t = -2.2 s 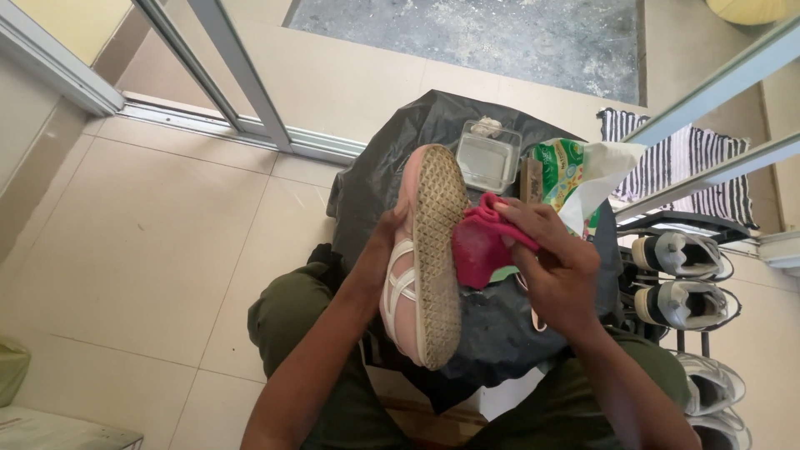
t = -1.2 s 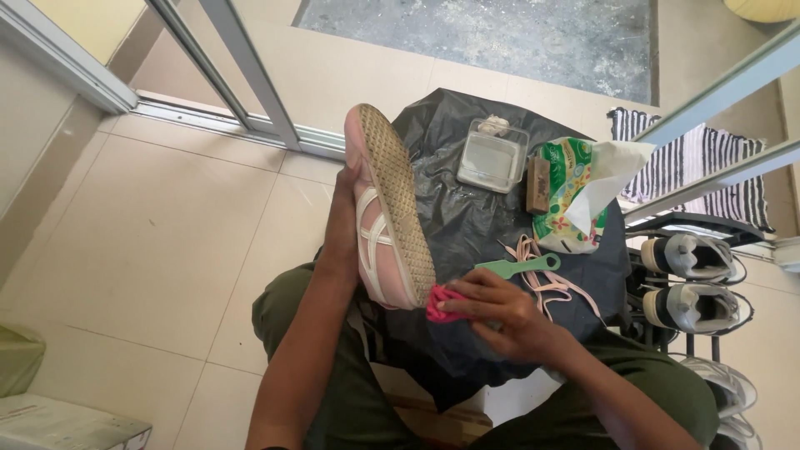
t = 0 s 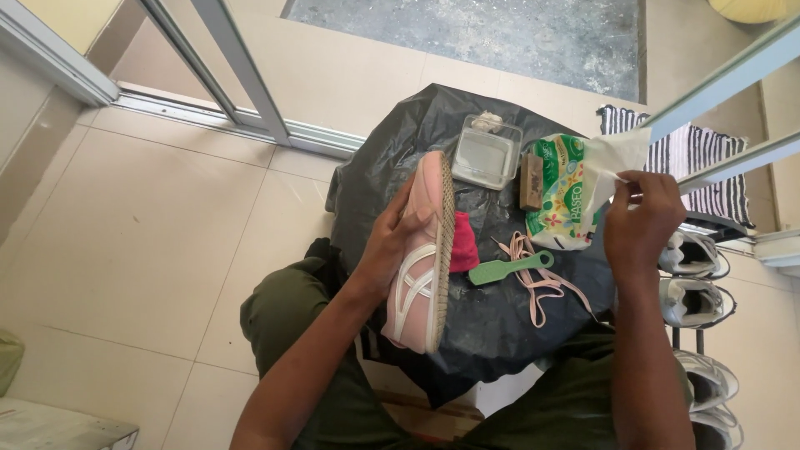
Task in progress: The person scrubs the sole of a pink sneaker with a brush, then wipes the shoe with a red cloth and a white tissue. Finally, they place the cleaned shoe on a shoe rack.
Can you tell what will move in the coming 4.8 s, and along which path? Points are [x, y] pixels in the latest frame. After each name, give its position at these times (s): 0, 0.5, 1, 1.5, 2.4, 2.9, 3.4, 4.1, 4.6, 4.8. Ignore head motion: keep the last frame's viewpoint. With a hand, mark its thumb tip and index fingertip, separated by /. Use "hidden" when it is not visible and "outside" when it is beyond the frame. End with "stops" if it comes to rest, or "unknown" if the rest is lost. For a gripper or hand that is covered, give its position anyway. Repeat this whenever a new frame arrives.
pink sneaker with white stripes: [422, 254] [418, 255] [430, 255] [431, 257] [410, 240] [386, 226] [392, 234] [408, 243] [414, 243] [415, 243]
white tissue: [615, 165] [696, 188] [507, 266] [452, 235] [426, 263] [440, 314] [497, 307] [502, 289] [489, 287] [476, 279]
left hand: [427, 212]/[421, 169] [426, 213]/[416, 169] [446, 213]/[426, 167] [449, 220]/[426, 169] [399, 190]/[390, 157] [360, 173]/[354, 143] [378, 176]/[362, 146] [404, 187]/[385, 155] [415, 194]/[390, 153] [420, 197]/[393, 156]
right hand: [623, 181]/[622, 174] [769, 186]/[767, 181] [528, 242]/[537, 227] [461, 243]/[450, 236] [441, 289]/[432, 270] [460, 322]/[439, 314] [505, 255]/[493, 244] [495, 262]/[503, 232] [479, 270]/[477, 255] [464, 261]/[462, 251]

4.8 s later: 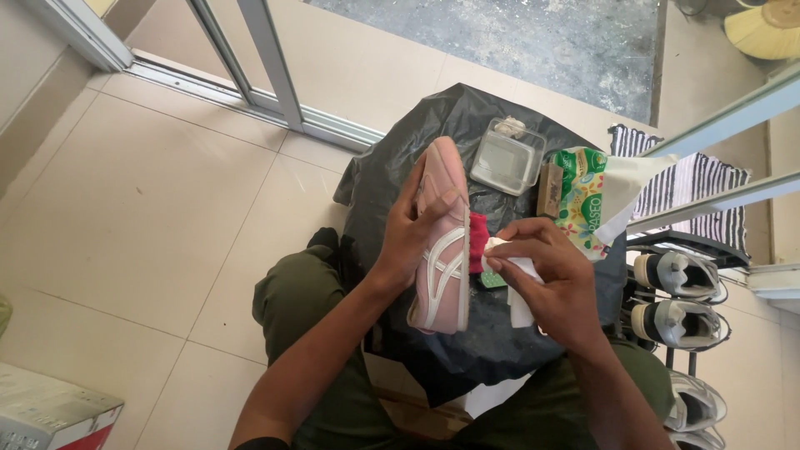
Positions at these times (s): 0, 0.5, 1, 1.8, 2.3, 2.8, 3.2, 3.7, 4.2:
pink sneaker with white stripes: [442, 239] [452, 242] [451, 240] [423, 223] [406, 212] [420, 220] [460, 245] [498, 272] [498, 281]
white tissue: [516, 278] [515, 253] [488, 257] [465, 288] [473, 316] [549, 293] [582, 290] [637, 293] [586, 301]
left hand: [456, 193]/[426, 150] [471, 205]/[437, 156] [467, 204]/[430, 153] [415, 171]/[398, 141] [378, 152]/[377, 129] [395, 158]/[394, 141] [460, 247]/[459, 164] [498, 308]/[508, 201] [462, 312]/[500, 198]
right hand: [491, 261]/[491, 251] [491, 241]/[495, 229] [473, 249]/[473, 231] [456, 284]/[455, 267] [475, 317]/[461, 300] [549, 267]/[543, 261] [582, 287]/[565, 256] [572, 291]/[563, 243] [509, 307]/[547, 237]

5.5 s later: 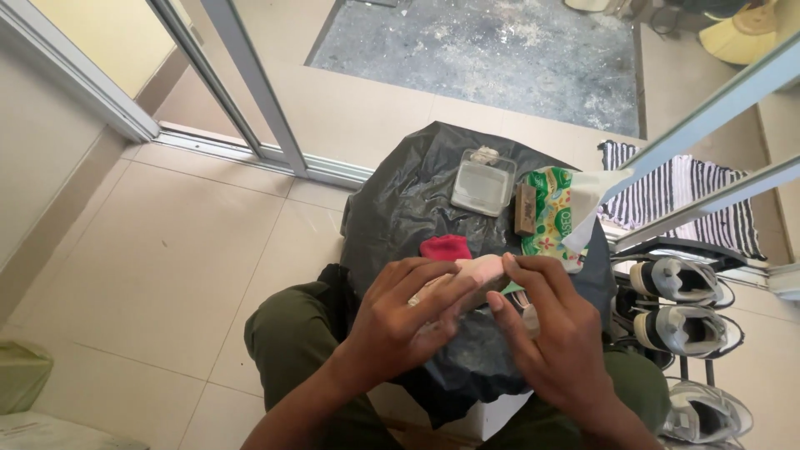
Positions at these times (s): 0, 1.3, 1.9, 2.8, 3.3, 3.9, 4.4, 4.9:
pink sneaker with white stripes: [465, 283] [451, 305] [467, 323] [467, 311] [462, 295] [475, 315] [487, 330] [481, 320]
white tissue: [530, 318] [520, 380] [529, 300] [505, 303] [476, 326] [506, 292] [493, 289] [512, 298]
left hand: [449, 298]/[472, 281] [468, 324]/[436, 260] [486, 352]/[477, 274] [482, 342]/[482, 273] [472, 327]/[454, 245] [486, 354]/[481, 269] [493, 372]/[468, 265] [497, 354]/[486, 266]
right hand: [495, 297]/[503, 265] [497, 325]/[485, 290] [513, 296]/[522, 269] [508, 338]/[508, 316] [481, 353]/[472, 337] [518, 302]/[505, 291] [497, 282]/[481, 289] [528, 317]/[509, 311]

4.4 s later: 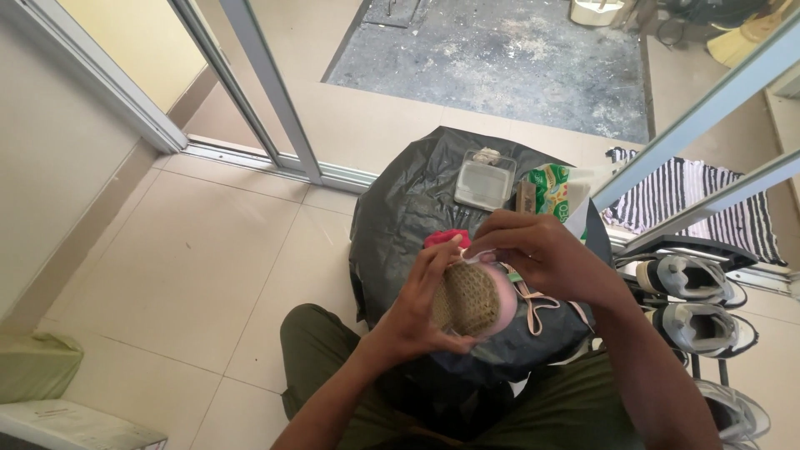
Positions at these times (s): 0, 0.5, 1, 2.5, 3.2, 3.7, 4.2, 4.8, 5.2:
pink sneaker with white stripes: [475, 297] [470, 289] [449, 282] [426, 277] stops
white tissue: [479, 256] [494, 261] [480, 283] [440, 319] [460, 321] [444, 319] [437, 324] [439, 332] [450, 348]
left hand: [481, 339]/[457, 237] [486, 323]/[473, 237] [467, 299]/[448, 222] [441, 257]/[405, 210] [443, 258]/[406, 210] [450, 258]/[411, 210] [451, 257]/[410, 209] [446, 258]/[405, 210] [445, 260]/[408, 213]
right hand: [483, 250]/[468, 256] [509, 279]/[491, 272] [482, 292]/[471, 284] [437, 311]/[434, 304] [443, 319]/[439, 313] [435, 305]/[436, 307] [432, 315]/[433, 312] [437, 323]/[434, 317] [447, 345]/[444, 334]

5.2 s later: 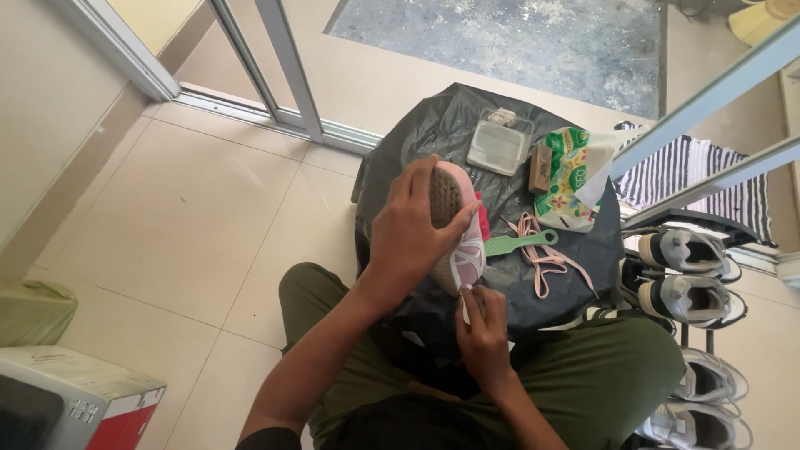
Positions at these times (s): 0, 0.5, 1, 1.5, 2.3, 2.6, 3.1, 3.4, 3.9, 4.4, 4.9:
pink sneaker with white stripes: [455, 226] [448, 227] [451, 230] [453, 232] [453, 230] [452, 229] [453, 228] [448, 231] [457, 224] [438, 225] [430, 228]
white tissue: [466, 301] [462, 289] [473, 311] [478, 309] [482, 305] [488, 305] [479, 306] [498, 307] [511, 305] [570, 319] [563, 304]
left hand: [474, 209]/[436, 159] [455, 208]/[417, 161] [466, 212]/[427, 164] [467, 214]/[430, 165] [469, 223]/[425, 162] [465, 225]/[422, 162] [468, 229]/[422, 159] [457, 228]/[416, 162] [452, 236]/[392, 169] [381, 209]/[335, 175] [365, 214]/[331, 182]
right hand: [463, 299]/[461, 287] [458, 286]/[457, 273] [470, 306]/[467, 296] [473, 297]/[467, 287] [474, 300]/[475, 289] [479, 297]/[481, 288] [473, 302]/[472, 291] [486, 300]/[487, 287] [500, 294]/[504, 281] [548, 307]/[563, 292] [558, 293]/[563, 276]

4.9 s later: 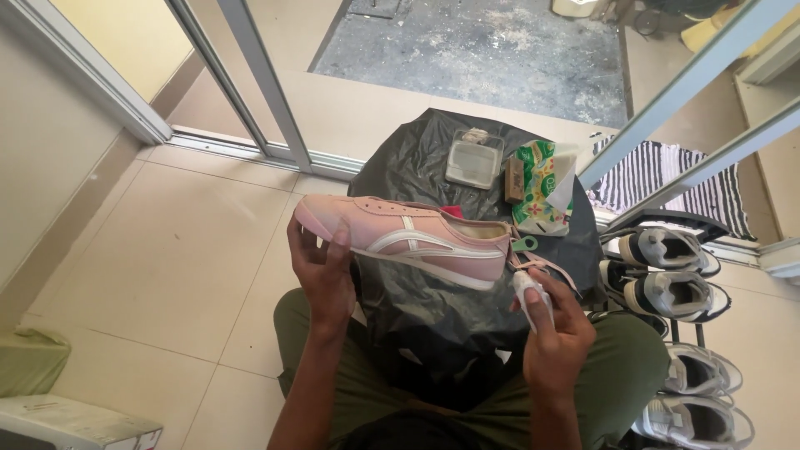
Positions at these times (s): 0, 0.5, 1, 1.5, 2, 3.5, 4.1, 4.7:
pink sneaker with white stripes: [406, 239] [417, 241] [433, 258] [445, 269] [443, 263] [464, 286] [576, 257] [714, 343]
white tissue: [531, 297] [526, 309] [539, 315] [549, 300] [560, 340] [499, 232] stops
left hand: [344, 230]/[313, 203] [368, 242]/[317, 209] [396, 281]/[335, 221] [417, 305]/[362, 230] [422, 296]/[363, 224] [418, 232]/[445, 182] [546, 293]/[540, 242] [667, 347]/[678, 317]
right hand: [530, 290]/[534, 274] [537, 296]/[543, 278] [545, 306]/[559, 288] [556, 306]/[576, 297] [565, 341]/[551, 321] [493, 322]/[498, 265] [610, 292]/[610, 269] [732, 395]/[748, 369]

